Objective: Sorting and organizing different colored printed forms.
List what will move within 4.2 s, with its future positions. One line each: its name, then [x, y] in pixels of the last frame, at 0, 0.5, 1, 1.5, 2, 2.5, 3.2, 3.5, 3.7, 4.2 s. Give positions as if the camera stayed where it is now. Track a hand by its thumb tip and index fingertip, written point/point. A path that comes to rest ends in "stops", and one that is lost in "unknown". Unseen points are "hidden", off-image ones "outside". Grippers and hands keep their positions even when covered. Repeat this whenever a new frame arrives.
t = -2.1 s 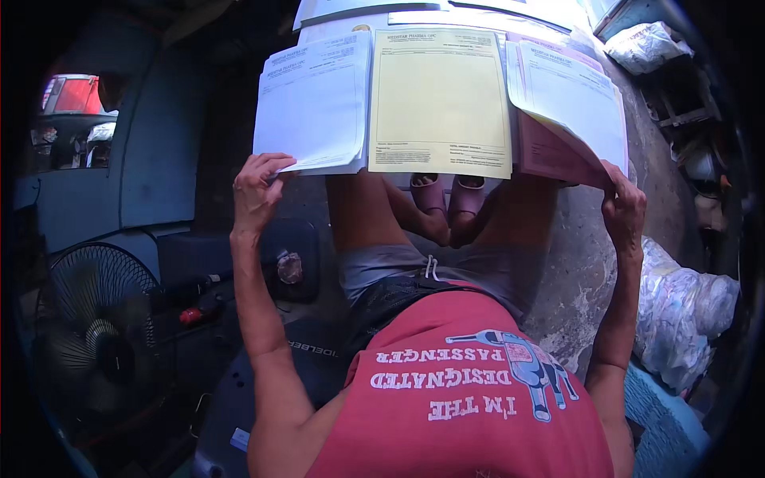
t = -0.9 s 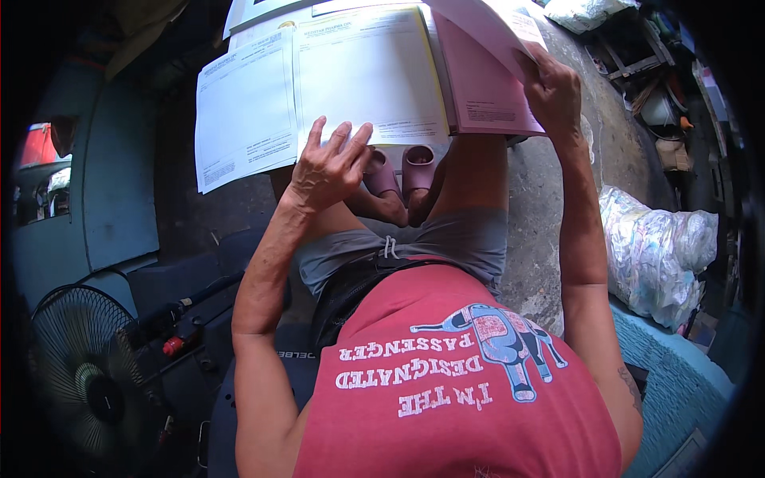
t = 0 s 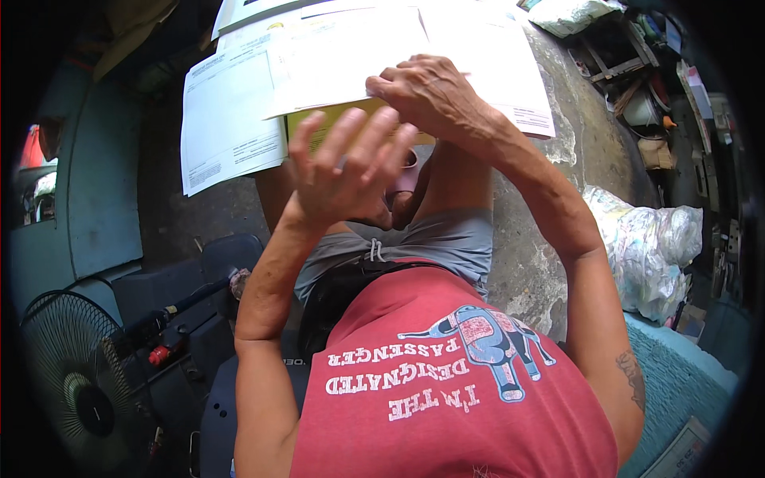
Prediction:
bundle of collated white, yellow and pink forms: [353, 57] [466, 41] [486, 74] [484, 71] [483, 68] [491, 56] [420, 20] [361, 73] [364, 72] [388, 47]
white printed form: [229, 117] [229, 117] [229, 117] [229, 117] [228, 108] [266, 64] [355, 83] hidden hidden hidden
left hand: [387, 141]/[390, 120] [475, 144]/[476, 120] [459, 150]/[464, 124] [218, 200]/[216, 180] [201, 185]/[204, 175] [277, 118]/[304, 91] [338, 156]/[340, 147] [340, 158]/[342, 146] [338, 138]/[344, 127] [476, 158]/[485, 122]
right hand: [386, 95]/[379, 84] [529, 83]/[518, 73] [529, 138]/[520, 121] [537, 133]/[524, 116] [538, 130]/[525, 112] [552, 116]/[537, 100] [483, 57]/[466, 38] [398, 116]/[401, 114] [396, 128]/[396, 116] [449, 53]/[439, 40]

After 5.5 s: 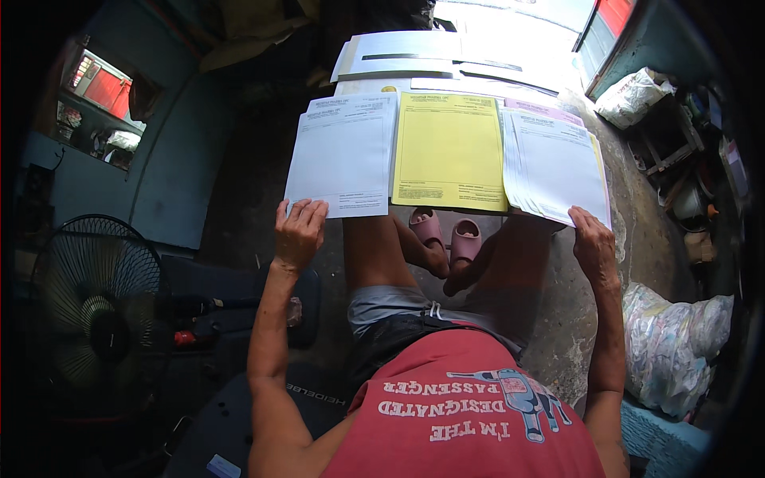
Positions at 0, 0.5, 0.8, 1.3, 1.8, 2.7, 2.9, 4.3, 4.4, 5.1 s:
bundle of collated white, yellow and pink forms: [552, 165] [556, 161] [560, 160] [540, 119] [457, 137] [494, 129] [535, 133] [555, 156] [556, 157] [529, 110]
white printed form: [341, 158] [341, 149] [402, 121] [451, 145] [450, 195] hidden hidden hidden hidden hidden
white printed form: hidden hidden [347, 150] [347, 150] [347, 150] [347, 150] [347, 150] [361, 129] [371, 128] [451, 152]
left hand: [325, 217]/[325, 200] [328, 188]/[329, 169] [418, 170]/[437, 157] [443, 213]/[444, 199] [435, 217]/[441, 210] [539, 234]/[550, 205] [527, 224]/[532, 206] [361, 169]/[375, 143] [375, 171]/[396, 146] [437, 216]/[441, 204]
right hand: [582, 222]/[575, 209] [590, 219]/[579, 207] [601, 205]/[593, 191] [576, 156]/[567, 136] [481, 180]/[475, 174] [534, 145]/[529, 135] [575, 171]/[568, 162] [588, 219]/[579, 202] [589, 218]/[580, 201] [565, 145]/[557, 123]

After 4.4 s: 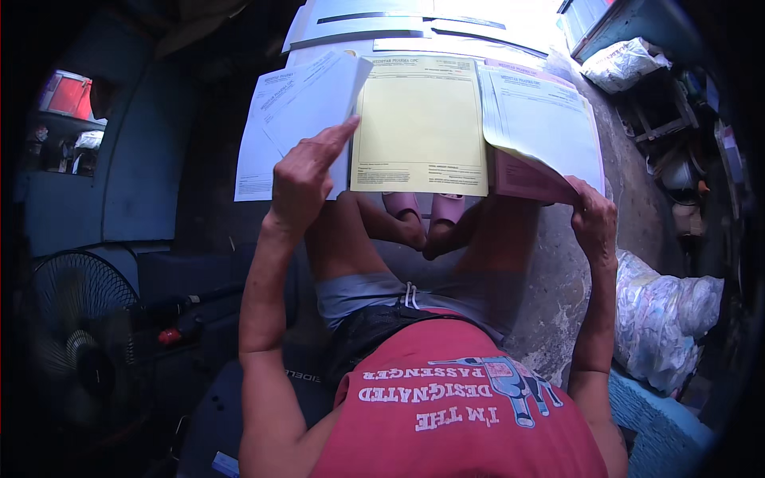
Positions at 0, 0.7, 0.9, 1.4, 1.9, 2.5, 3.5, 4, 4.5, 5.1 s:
bundle of collated white, yellow and pink forms: [543, 125] [511, 73] [426, 81] [435, 111] [492, 101] [544, 139] [557, 112] [482, 117] [453, 120] [444, 130]
white printed form: [317, 105] [417, 122] [412, 148] hidden hidden hidden hidden hidden hidden hidden
left hand: [326, 154]/[347, 124] [404, 196]/[408, 183] [403, 199]/[406, 192] [402, 182]/[407, 170] [520, 216]/[534, 186] [521, 203]/[529, 192] [370, 169]/[349, 132] [393, 111]/[388, 95] [387, 110]/[374, 101] [393, 114]/[378, 106]
right hand: [580, 196]/[570, 176] [556, 115]/[546, 89] [470, 117]/[462, 106] [441, 171]/[445, 164] [527, 132]/[521, 117] [556, 208]/[554, 187] [640, 145]/[631, 120] [569, 132]/[556, 102] [537, 130]/[543, 109] [499, 138]/[513, 114]

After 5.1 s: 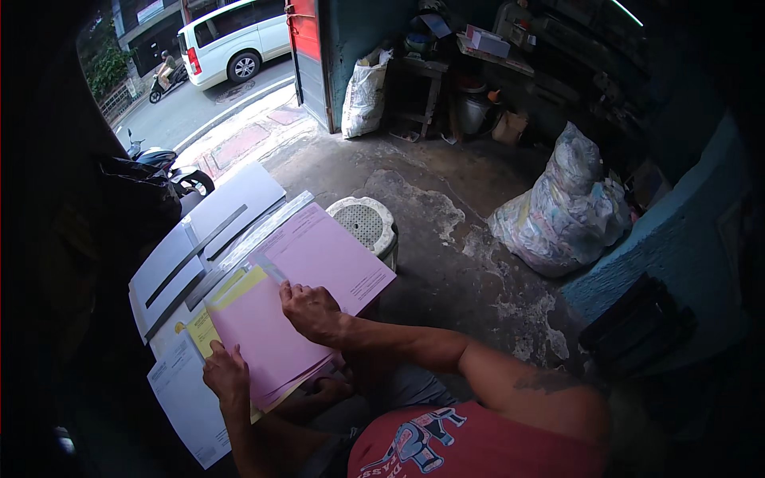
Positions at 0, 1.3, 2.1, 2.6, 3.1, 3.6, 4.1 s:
bundle of collated white, yellow and pink forms: [265, 335] [219, 340] [220, 333] [229, 333] [260, 328] [265, 338] [240, 334]
left hand: [232, 350]/[221, 352] [185, 381]/[165, 369] [190, 373]/[168, 360] [214, 369]/[203, 364] [230, 359]/[229, 357] [222, 341]/[216, 346] [191, 335]/[201, 336]
right hand: [298, 305]/[290, 279] [275, 294]/[270, 273] [269, 300]/[268, 279] [257, 319]/[258, 299] [275, 310]/[265, 289] [272, 313]/[264, 286] [249, 283]/[247, 283]

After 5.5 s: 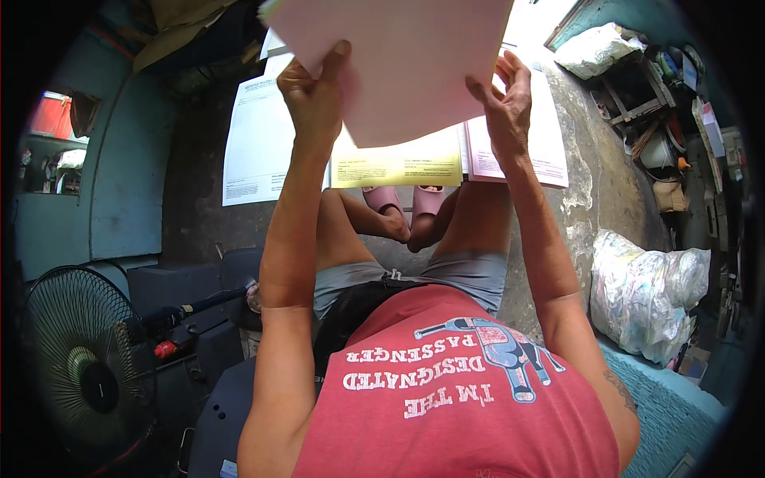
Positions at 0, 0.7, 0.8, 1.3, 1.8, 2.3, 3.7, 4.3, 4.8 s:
bundle of collated white, yellow and pink forms: [406, 60] [416, 122] [435, 123] [436, 114] [396, 83] [393, 75] [395, 72] [407, 108] [473, 88]
left hand: [342, 47]/[344, 50] [351, 98]/[345, 101] [358, 104]/[356, 90] [365, 81]/[367, 80] [307, 71]/[301, 71] [313, 85]/[297, 67] [329, 83]/[322, 75] [338, 78]/[337, 79] [396, 83]/[368, 31]
right hand: [466, 78]/[501, 60] [484, 122]/[484, 100] [492, 109]/[497, 102] [498, 85]/[488, 76] [479, 87]/[485, 81] [470, 100]/[477, 91] [474, 80]/[471, 70] [464, 78]/[466, 81] [548, 109]/[579, 83]

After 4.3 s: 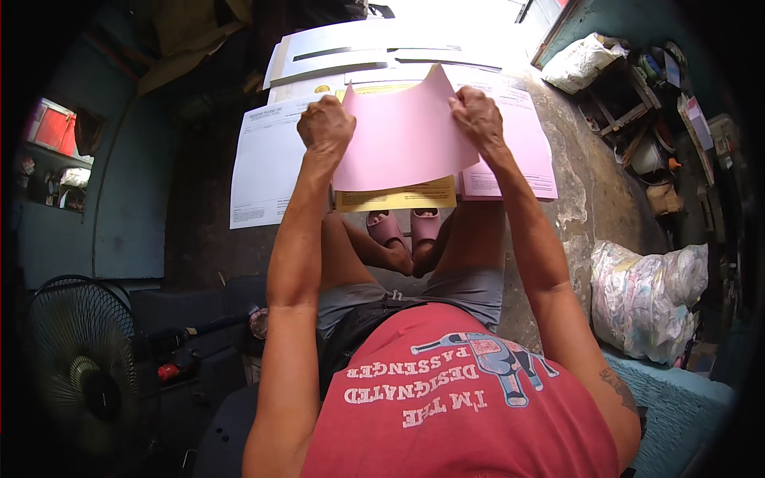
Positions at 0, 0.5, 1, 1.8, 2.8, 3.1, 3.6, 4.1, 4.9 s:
bundle of collated white, yellow and pink forms: [403, 134] [460, 113] [455, 108] [398, 37] [337, 46] [337, 47] [341, 48] [340, 47] [333, 50]
long dark metal ruler: [377, 49] [377, 49] [377, 49] [377, 49] [377, 49] [377, 49] [422, 38] [408, 38] [446, 11]
left hand: [338, 107]/[337, 107] [392, 111]/[366, 63] [389, 101]/[381, 81] [342, 12]/[333, 7] [290, 79]/[292, 70] [290, 80]/[290, 72] [296, 78]/[294, 70] [298, 79]/[290, 72] [299, 81]/[287, 63]
right hand: [455, 103]/[457, 106] [533, 126]/[561, 98] [532, 112]/[550, 82] [453, 49]/[458, 37] [375, 41]/[380, 46] [374, 41]/[378, 46] [400, 40]/[403, 41] [428, 52]/[421, 44] [519, 36]/[520, 41]

